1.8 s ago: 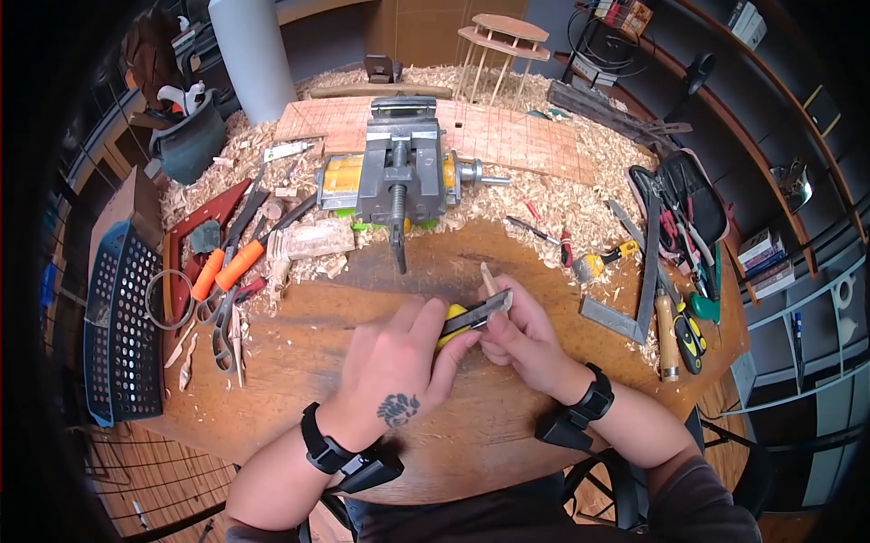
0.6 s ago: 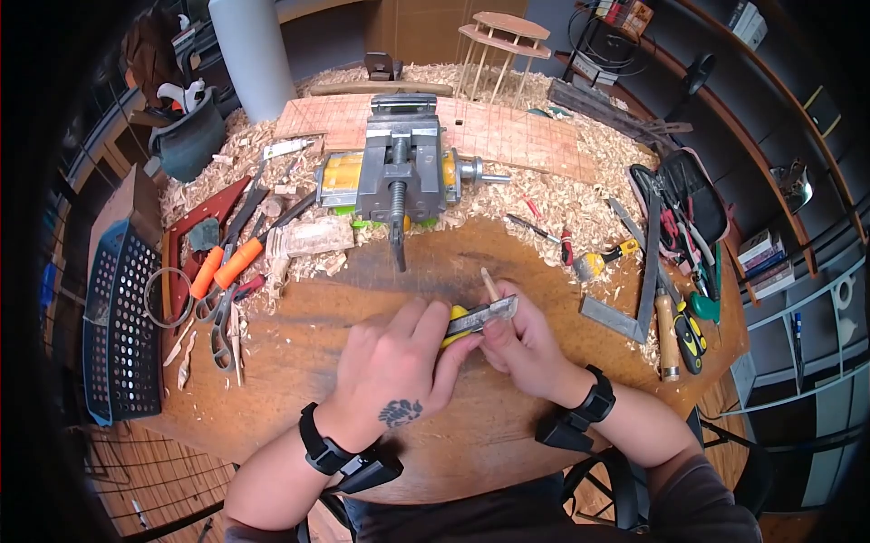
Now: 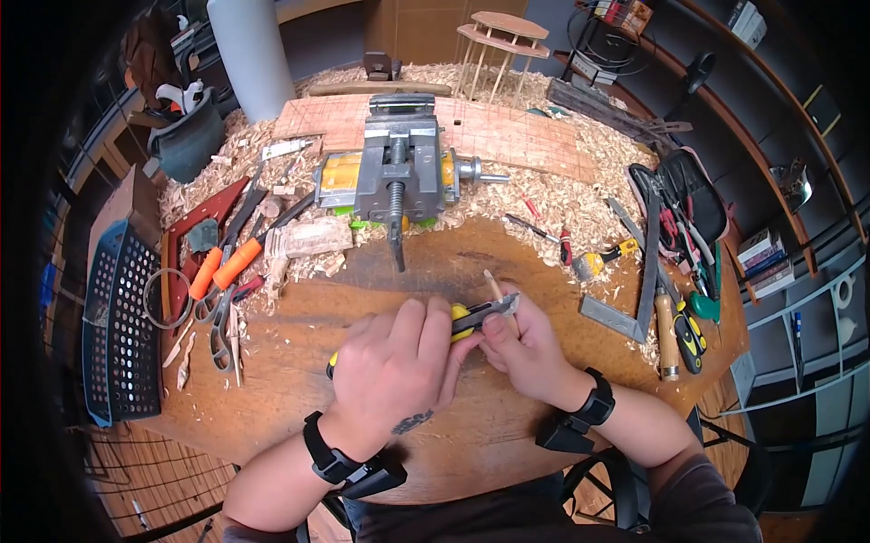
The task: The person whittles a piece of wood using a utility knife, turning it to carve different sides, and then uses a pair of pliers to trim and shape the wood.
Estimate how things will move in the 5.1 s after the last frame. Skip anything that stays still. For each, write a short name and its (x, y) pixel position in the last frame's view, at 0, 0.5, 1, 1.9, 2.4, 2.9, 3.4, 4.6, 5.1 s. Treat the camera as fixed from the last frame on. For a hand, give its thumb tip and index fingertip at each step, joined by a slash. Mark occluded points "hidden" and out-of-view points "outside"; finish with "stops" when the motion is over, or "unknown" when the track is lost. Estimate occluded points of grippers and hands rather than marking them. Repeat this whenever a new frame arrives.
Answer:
yellow and black utility knife: (455, 323) (449, 313) (428, 304) (442, 312) (451, 320) (456, 322) (457, 321) (421, 289) (449, 321)
left hand: (468, 337)/(440, 307) (466, 327)/(437, 307) (448, 312)/(420, 302) (456, 323)/(435, 296) (467, 336)/(442, 305) (467, 339)/(444, 312) (472, 336)/(444, 306) (443, 305)/(410, 276) (463, 332)/(437, 311)
right hand: (483, 317)/(474, 322) (486, 302)/(473, 314) (493, 295)/(475, 295) (484, 313)/(471, 283) (482, 325)/(468, 289) (482, 319)/(464, 294) (486, 314)/(467, 306) (477, 305)/(496, 320) (478, 328)/(468, 297)

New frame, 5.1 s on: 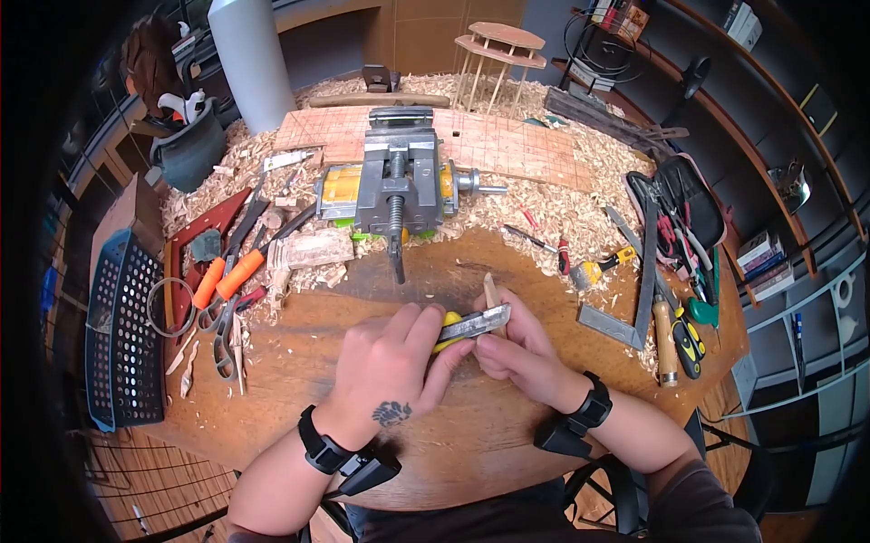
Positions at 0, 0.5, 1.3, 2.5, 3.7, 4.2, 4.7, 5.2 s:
yellow and black utility knife: (449, 331) (452, 334) (457, 334) (417, 304) (419, 308) (424, 311) (431, 317) (435, 316)
small flat piece of wood: (493, 301) (493, 303) (497, 303) (513, 304) (500, 298) (500, 297) (496, 306) (496, 307)
left hand: (462, 342)/(437, 322) (467, 349)/(442, 326) (469, 348)/(445, 317) (438, 317)/(408, 291) (437, 316)/(416, 297) (441, 317)/(420, 298) (451, 327)/(426, 298) (456, 328)/(431, 299)
right hand: (477, 338)/(467, 308) (483, 334)/(472, 315) (482, 330)/(464, 317) (485, 306)/(496, 335) (477, 319)/(477, 315) (477, 319)/(476, 300) (477, 321)/(471, 299) (508, 307)/(468, 278)

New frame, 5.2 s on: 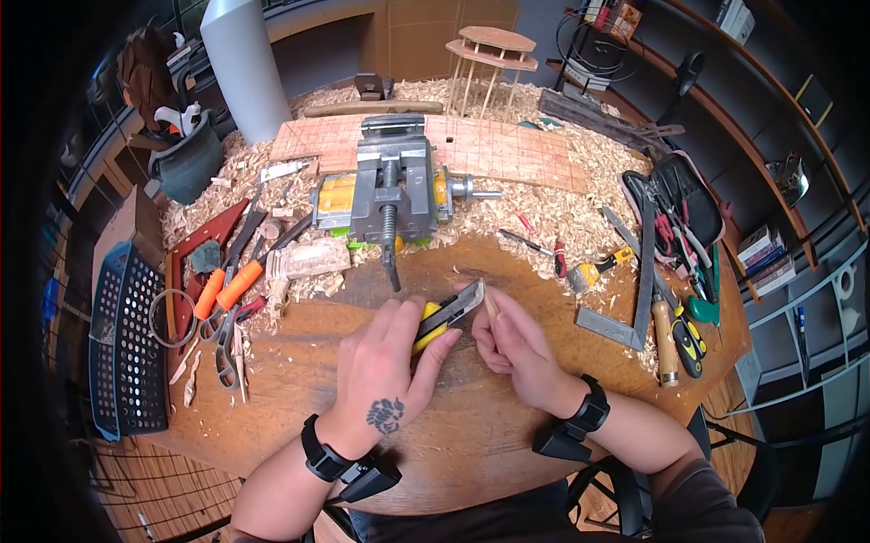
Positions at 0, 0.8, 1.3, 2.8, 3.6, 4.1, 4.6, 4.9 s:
yellow and black utility knife: (430, 323) (434, 329) (434, 332) (418, 319) (446, 339) stops
small flat piece of wood: (491, 312) (486, 326) (488, 330) (487, 307) (490, 302) (490, 303) (503, 311) (490, 301)
left hand: (451, 335)/(426, 306) (453, 342)/(428, 320) (455, 345)/(427, 332) (440, 330)/(419, 289) (462, 355)/(445, 313) (460, 351)/(441, 308) stops
right hand: (501, 312)/(463, 284) (464, 340)/(452, 308) (462, 344)/(453, 318) (481, 331)/(471, 290) (483, 333)/(470, 292) (473, 330)/(470, 312) (478, 320)/(474, 327) (482, 321)/(472, 323)

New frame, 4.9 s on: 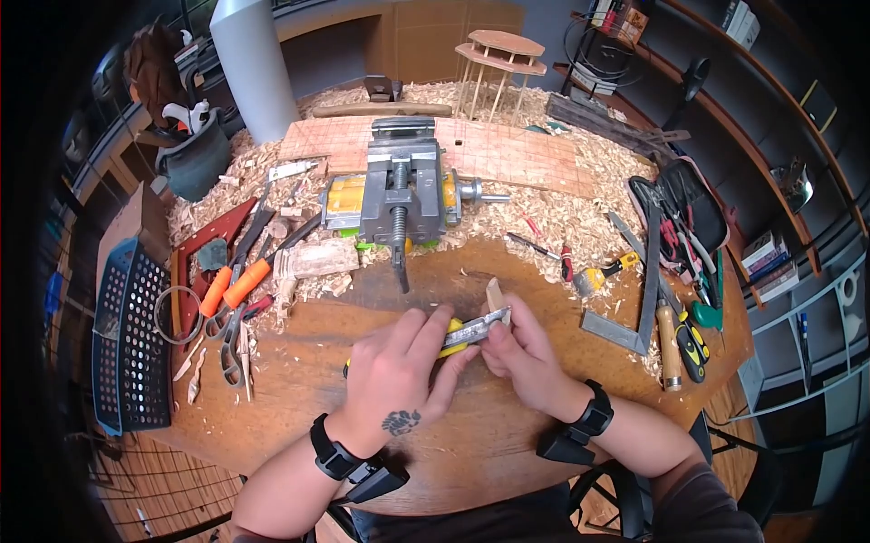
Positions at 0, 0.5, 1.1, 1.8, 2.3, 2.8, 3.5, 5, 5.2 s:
yellow and black utility knife: (451, 337) (452, 340) (451, 338) (454, 334) (451, 339) (454, 343) (455, 344) (450, 338) (433, 326)
small flat piece of wood: (498, 304) (498, 302) (498, 303) (509, 315) (498, 304) (505, 304) (505, 312) (517, 323) (507, 306)
right hand: (490, 324)/(479, 325) (486, 327)/(474, 313) (485, 329)/(478, 312) (484, 326)/(479, 324) (485, 327)/(472, 314) (481, 338)/(477, 309) (477, 340)/(468, 303) (484, 328)/(479, 336) (503, 317)/(490, 335)

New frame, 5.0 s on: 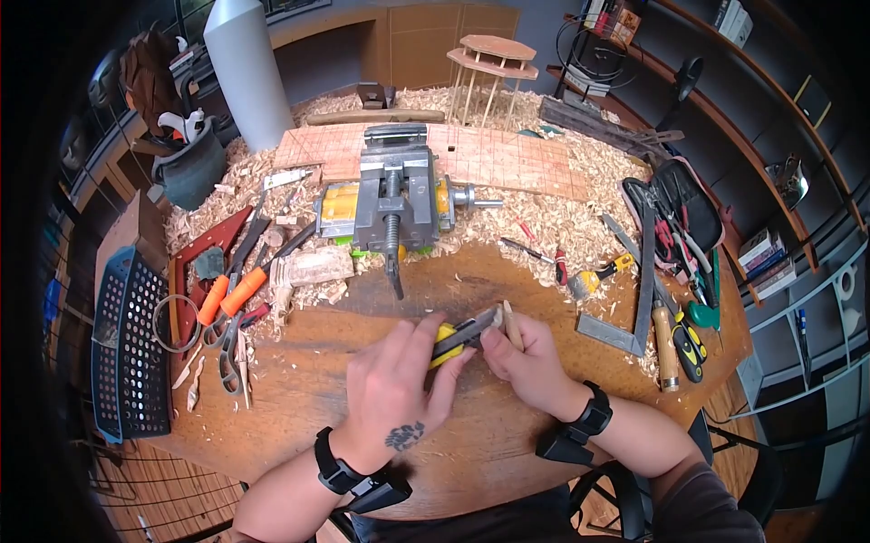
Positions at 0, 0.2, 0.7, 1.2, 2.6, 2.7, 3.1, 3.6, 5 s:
yellow and black utility knife: (444, 343) (427, 332) (432, 340) (417, 328) (449, 343) stops
small flat piece of wood: (511, 327) (500, 311) (502, 309) (496, 314) (484, 307) stops
left hand: (457, 355)/(439, 317) (449, 343)/(425, 310) (449, 353)/(432, 317) (433, 341)/(421, 303) (466, 356)/(451, 315) stops
right hand: (478, 334)/(474, 341) (496, 322)/(484, 340) (481, 320)/(479, 330) (494, 309)/(470, 320) (494, 328)/(463, 294) (491, 328)/(464, 295) (485, 329)/(465, 312) (483, 330)/(470, 322) (485, 328)/(469, 309)

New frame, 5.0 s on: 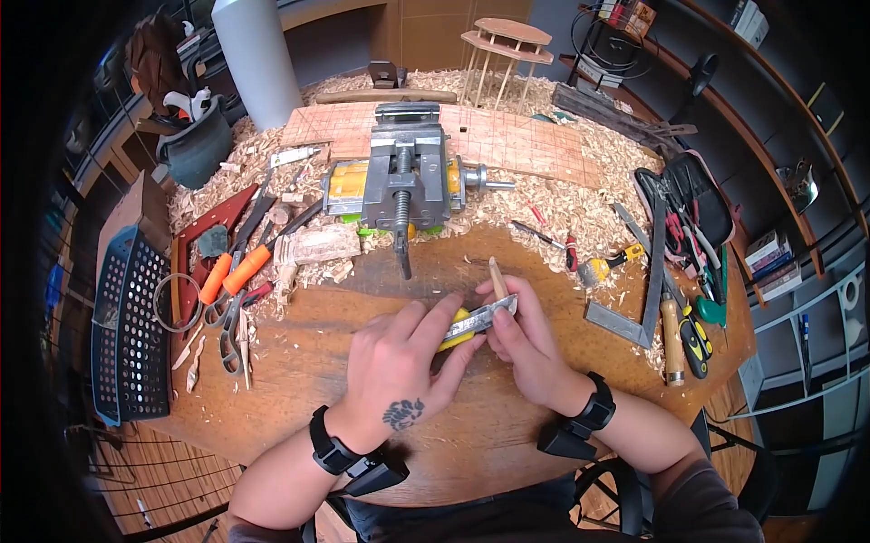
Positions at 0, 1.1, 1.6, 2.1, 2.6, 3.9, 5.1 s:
yellow and black utility knife: (458, 327) (452, 328) (453, 329) (436, 317) (445, 317) (460, 327) (459, 330)
left hand: (470, 341)/(456, 299) (468, 340)/(454, 304) (466, 339)/(451, 301) (457, 328)/(438, 296) (463, 330)/(448, 289) (473, 341)/(457, 296) (473, 343)/(456, 299)
right hand: (494, 311)/(478, 292) (481, 312)/(474, 301) (478, 314)/(486, 317) (495, 303)/(492, 324) (515, 296)/(491, 298) (484, 319)/(475, 300) (488, 320)/(470, 304)

